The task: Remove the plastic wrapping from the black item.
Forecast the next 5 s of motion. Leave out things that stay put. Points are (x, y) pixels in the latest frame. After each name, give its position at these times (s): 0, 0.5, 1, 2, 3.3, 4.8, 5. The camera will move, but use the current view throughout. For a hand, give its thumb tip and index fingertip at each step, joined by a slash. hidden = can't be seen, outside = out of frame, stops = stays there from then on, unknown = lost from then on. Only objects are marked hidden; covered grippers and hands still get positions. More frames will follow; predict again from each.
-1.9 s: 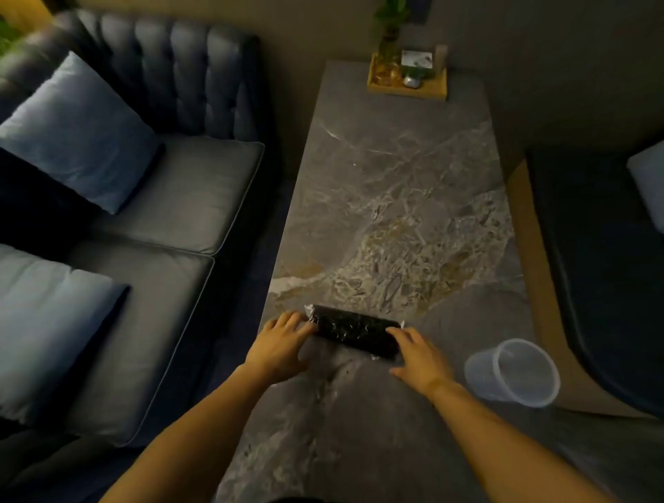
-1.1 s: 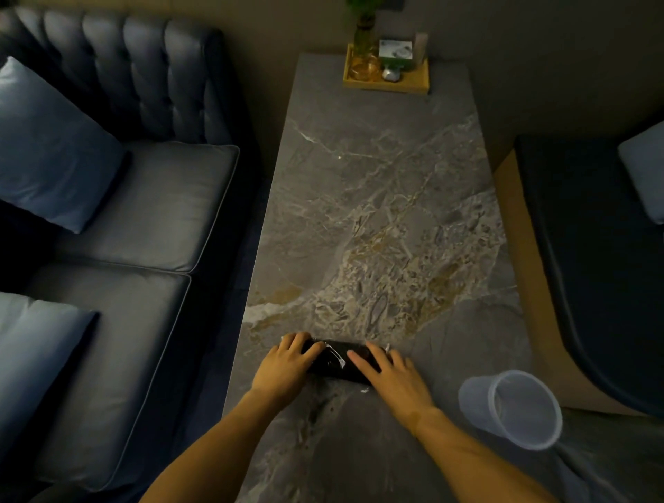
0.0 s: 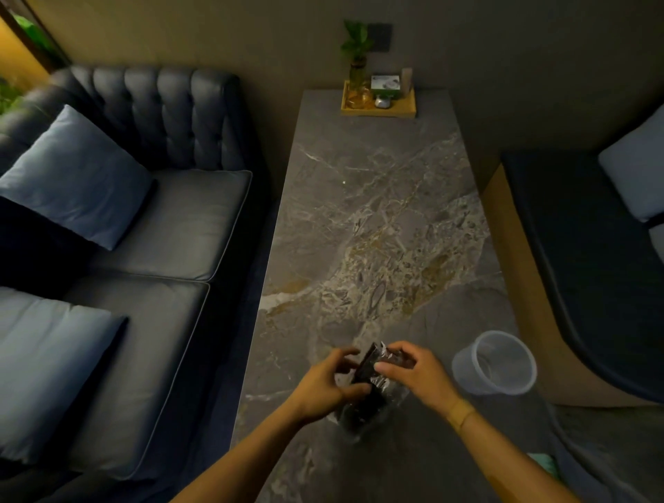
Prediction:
bundle of black straws: (366, 392) (391, 445) (409, 462) (409, 448) (397, 450) (391, 376) (389, 383)
clear plastic wrapping: (370, 392) (390, 439) (408, 451) (410, 434) (399, 438) (398, 396) (401, 404)
left hand: (370, 390)/(363, 354) (372, 404)/(368, 395) (393, 439)/(396, 382) (373, 350)/(376, 356) (377, 375)/(379, 372) (377, 335)/(362, 305) (397, 374)/(393, 351)
right hand: (376, 370)/(381, 359) (392, 414)/(388, 389) (391, 409)/(387, 390) (387, 414)/(382, 398) (378, 384)/(379, 364) (399, 351)/(400, 352) (395, 358)/(395, 360)

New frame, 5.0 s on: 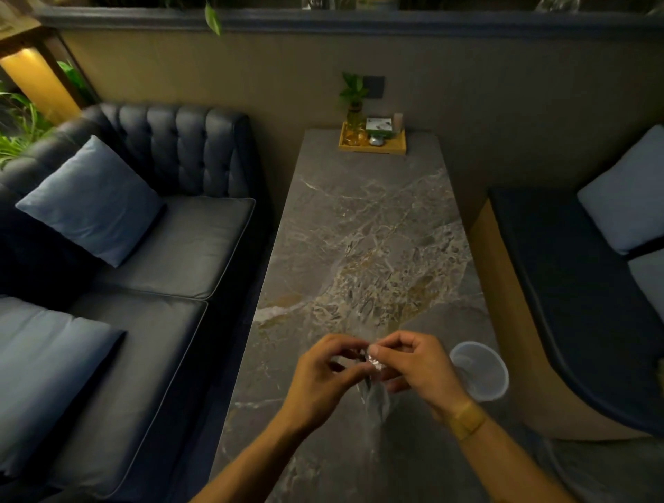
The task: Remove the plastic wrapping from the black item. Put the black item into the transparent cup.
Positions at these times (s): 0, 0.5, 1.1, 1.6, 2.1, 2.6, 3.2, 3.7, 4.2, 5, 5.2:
bundle of black straws: (363, 373) (365, 366) (357, 376) (353, 369) (362, 362) (363, 345) (368, 353) (365, 351) (372, 336) (426, 346) (435, 343)
clear plastic wrapping: (373, 392) (371, 390) (356, 384) (344, 379) (342, 364) (361, 338) (432, 373) (448, 376) (452, 360) (466, 343) (480, 335)
left hand: (371, 365)/(368, 344) (358, 353)/(361, 348) (325, 336)/(331, 333) (325, 320)/(327, 308) (314, 409)/(313, 406) (299, 362)/(301, 363) (332, 348)/(336, 345) (352, 339)/(364, 338) (378, 306)/(389, 302) (421, 279)/(431, 275) (453, 268)/(460, 262)
right hand: (370, 352)/(371, 354) (385, 353)/(384, 357) (407, 345)/(410, 330) (354, 349)/(364, 346) (357, 318)/(365, 317) (425, 298)/(426, 298) (520, 337)/(512, 330) (522, 358)/(515, 352) (524, 356)/(520, 349) (521, 356)/(520, 353) (523, 358)/(522, 354)

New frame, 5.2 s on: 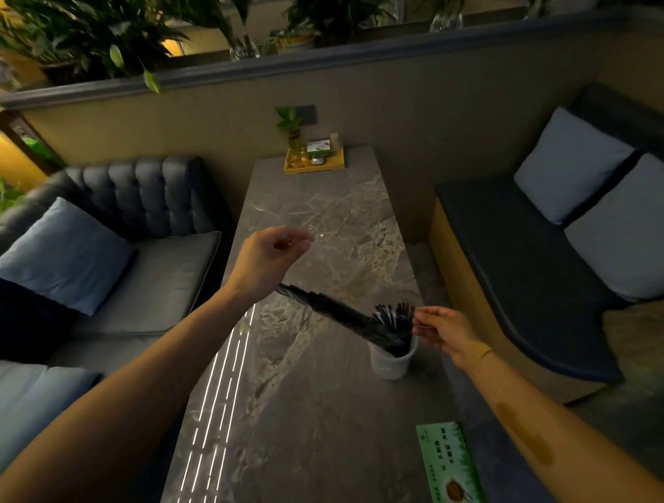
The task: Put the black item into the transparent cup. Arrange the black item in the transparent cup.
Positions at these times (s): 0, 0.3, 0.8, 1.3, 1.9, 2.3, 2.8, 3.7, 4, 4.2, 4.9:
bundle of black straws: (358, 322) (384, 326) stops
clear plastic wrapping: (344, 294) (356, 287) (360, 275) (364, 258) (294, 258) (224, 338) (243, 406) (252, 416) stops
left hand: (309, 243)/(314, 237) (338, 227)/(342, 224) (348, 206)/(352, 202) (345, 183)/(350, 180) (221, 193)/(225, 185) (160, 319)/(165, 318) (184, 409)/(185, 412) (260, 379)/(261, 368) (332, 372)/(332, 337) (360, 361)/(352, 308) (401, 323)/(384, 289)
right hand: (416, 316)/(415, 313) (422, 322)/(421, 320) (423, 317)/(422, 314) (426, 312)/(423, 305) (381, 290)/(379, 280) (306, 307)/(309, 301) (307, 365)/(305, 368) (357, 405)/(363, 400) (412, 389)/(425, 368) (404, 374)/(431, 333) (378, 347)/(391, 306)

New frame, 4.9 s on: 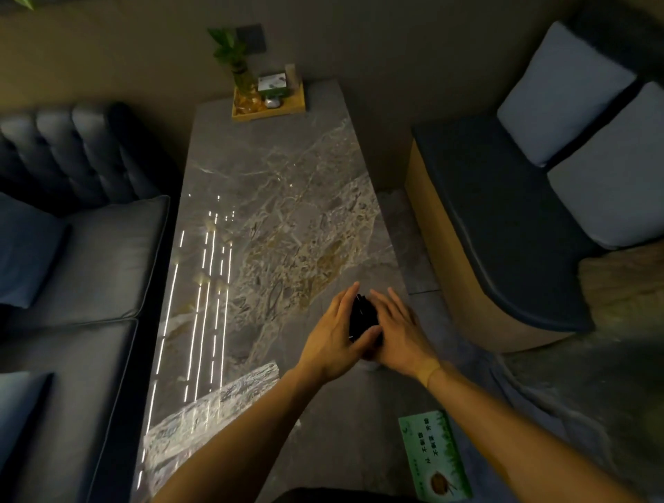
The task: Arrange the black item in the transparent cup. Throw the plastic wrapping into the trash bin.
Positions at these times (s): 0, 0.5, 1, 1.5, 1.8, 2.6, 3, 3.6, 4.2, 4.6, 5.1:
bundle of black straws: (363, 322) (363, 323) (348, 324) (347, 326) (349, 329) (363, 341) stops
clear plastic wrapping: (218, 427) (218, 427) (218, 427) (218, 427) (218, 427) (218, 427) (218, 427) (218, 427) (218, 445) (219, 446) (229, 448)
left hand: (380, 326)/(358, 282) (376, 318)/(373, 297) (367, 318)/(355, 297) (363, 319)/(352, 298) (365, 330)/(347, 299) (365, 377)/(331, 320) (316, 407)/(302, 363) (172, 469)/(177, 439) (168, 442)/(171, 411) (169, 441)/(174, 429) (182, 439)/(181, 443)
right hand: (355, 349)/(368, 295) (361, 337)/(362, 305) (348, 338)/(351, 302) (345, 333)/(347, 308) (343, 346)/(349, 310) (350, 377)/(370, 305) (397, 400)/(426, 350) (305, 435)/(318, 410) (281, 439)/(295, 453) (267, 438)/(274, 449) (251, 449)/(255, 445)

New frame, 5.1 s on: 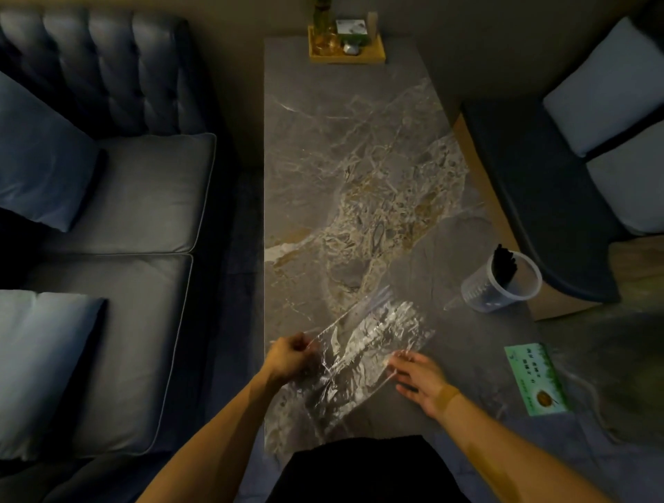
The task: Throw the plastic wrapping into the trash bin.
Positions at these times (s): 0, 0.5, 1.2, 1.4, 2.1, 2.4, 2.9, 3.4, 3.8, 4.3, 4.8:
clear plastic wrapping: (356, 363) (423, 366) outside outside outside outside outside outside outside outside outside
left hand: (317, 351)/(316, 354) (384, 353)/(385, 352) outside outside outside outside outside outside outside outside outside
right hand: (390, 361)/(393, 358) (459, 368)/(460, 365) outside outside outside outside outside outside outside outside outside

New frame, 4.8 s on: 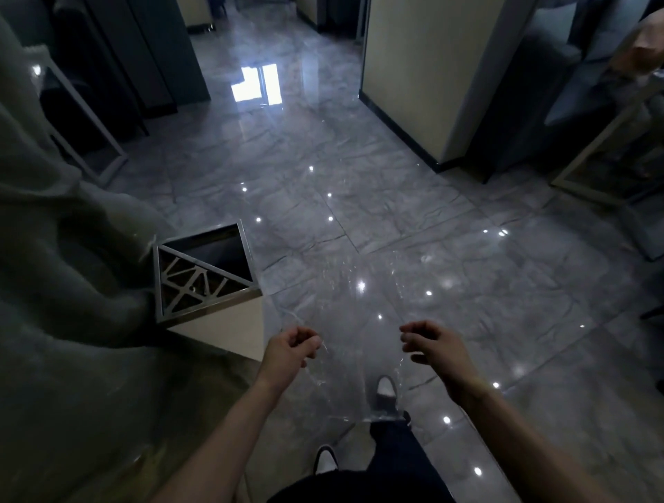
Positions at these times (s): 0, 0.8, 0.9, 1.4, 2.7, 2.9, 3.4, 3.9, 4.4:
clear plastic wrapping: (360, 337) (380, 201) (369, 193) (312, 169) (251, 201) (258, 205) (254, 217) (231, 217) (235, 231)
left hand: (317, 337)/(319, 336) (348, 211)/(348, 212) (341, 207)/(342, 206) (286, 185)/(286, 184) (249, 214)/(251, 217) (255, 218)/(257, 221) (248, 240)/(248, 237) (249, 222)/(228, 226) (236, 237)/(236, 242)
right hand: (406, 333)/(401, 327) (411, 192)/(407, 191) (402, 185)/(397, 184) (331, 153)/(328, 153) (227, 178)/(220, 184) (226, 181)/(222, 190) (233, 178)/(224, 186) (222, 204)/(220, 209) (233, 219)/(228, 227)

